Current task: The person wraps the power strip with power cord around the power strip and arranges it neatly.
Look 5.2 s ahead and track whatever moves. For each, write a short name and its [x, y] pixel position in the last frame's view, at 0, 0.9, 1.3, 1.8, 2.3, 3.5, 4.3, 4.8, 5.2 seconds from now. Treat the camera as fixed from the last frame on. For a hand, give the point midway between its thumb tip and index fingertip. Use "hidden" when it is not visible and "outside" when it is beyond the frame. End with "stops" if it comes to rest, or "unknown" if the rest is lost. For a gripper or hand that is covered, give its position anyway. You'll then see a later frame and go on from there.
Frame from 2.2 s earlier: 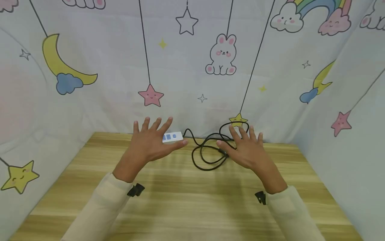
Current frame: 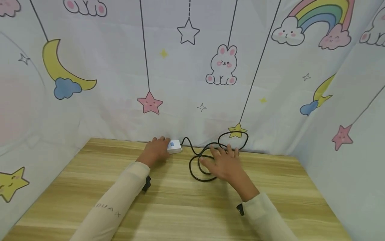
white power strip with black cord: [173, 146] [171, 146] [172, 145] [176, 142] [179, 138] [186, 141] [191, 148] [195, 151] [196, 150]
left hand: [166, 147] [164, 147] [165, 146] [170, 142] [174, 138] [183, 141] [187, 146] stops
right hand: [203, 151] [194, 153] [194, 151] [196, 150] [196, 153] [196, 148] [202, 142] [199, 141] [199, 138]

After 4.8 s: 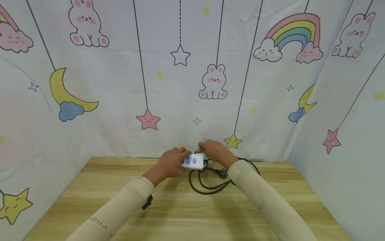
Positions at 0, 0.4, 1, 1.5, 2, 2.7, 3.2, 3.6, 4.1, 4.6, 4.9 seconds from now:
white power strip with black cord: [192, 161] [193, 159] [191, 159] [189, 158] [189, 150] [188, 147] [191, 149] [192, 149] [193, 153] [197, 157] [198, 159]
left hand: [186, 161] [186, 160] [184, 159] [183, 159] [183, 152] [182, 150] [185, 151] [187, 152] [189, 155] [192, 159] [193, 159]
right hand: [197, 152] [196, 149] [194, 150] [191, 151] [194, 151] [198, 160] [200, 162] [205, 161] [208, 158] unknown

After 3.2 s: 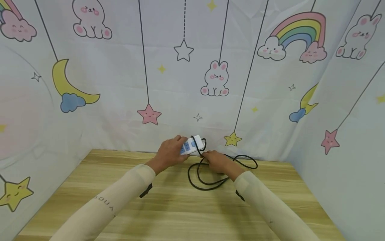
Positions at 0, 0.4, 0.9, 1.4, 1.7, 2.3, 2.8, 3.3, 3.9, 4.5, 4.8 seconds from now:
white power strip with black cord: [191, 145] [192, 146] [193, 149] [197, 154] [197, 156] [198, 159] [195, 157] [192, 153] [189, 147] [189, 144] [189, 143]
left hand: [185, 147] [187, 148] [189, 151] [191, 155] [192, 156] [192, 158] [190, 157] [186, 153] [183, 147] stops
right hand: [200, 158] [204, 157] [207, 155] unknown

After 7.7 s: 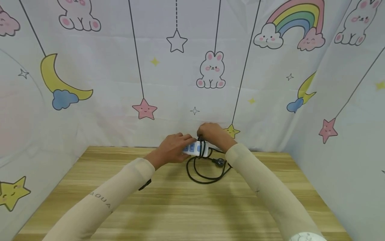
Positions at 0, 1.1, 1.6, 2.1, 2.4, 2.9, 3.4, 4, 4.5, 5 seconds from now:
white power strip with black cord: [195, 148] [191, 149] [188, 145] [186, 137] [186, 135] [186, 131] [187, 129] [186, 131] [188, 136] [189, 143]
left hand: [190, 148] [185, 149] [183, 145] [181, 140] [181, 138] [180, 135] [182, 133] [182, 134] [184, 139] [185, 144]
right hand: [196, 138] [192, 139] [191, 139] [188, 136] [189, 137] [192, 142] [192, 147] [191, 152] [193, 153] [200, 146]

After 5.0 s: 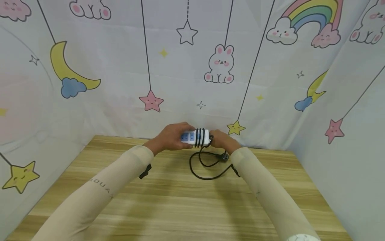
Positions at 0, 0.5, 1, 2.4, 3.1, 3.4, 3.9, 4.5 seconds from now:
white power strip with black cord: [194, 137] [196, 144] [194, 145] [190, 128] [190, 126] [189, 124] [191, 133] [193, 142]
left hand: [191, 139] [192, 144] [189, 145] [186, 131] [186, 127] [185, 126] [187, 135] [188, 144]
right hand: [205, 141] [200, 135] [197, 132] [192, 132] [194, 148] [196, 152] [199, 147] [199, 141]

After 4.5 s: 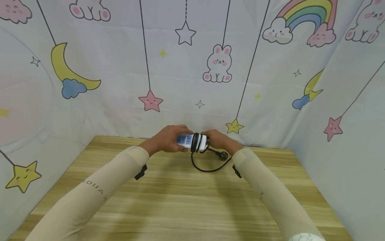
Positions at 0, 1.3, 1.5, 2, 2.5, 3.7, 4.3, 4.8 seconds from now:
white power strip with black cord: [192, 141] [191, 138] [192, 137] [191, 133] [192, 130] [192, 133] [196, 142] [199, 149]
left hand: [187, 143] [186, 138] [186, 137] [187, 134] [187, 131] [189, 134] [190, 142] [192, 147]
right hand: [198, 140] [195, 131] [197, 132] [198, 137] [198, 142] [201, 149] [203, 141] [203, 138]

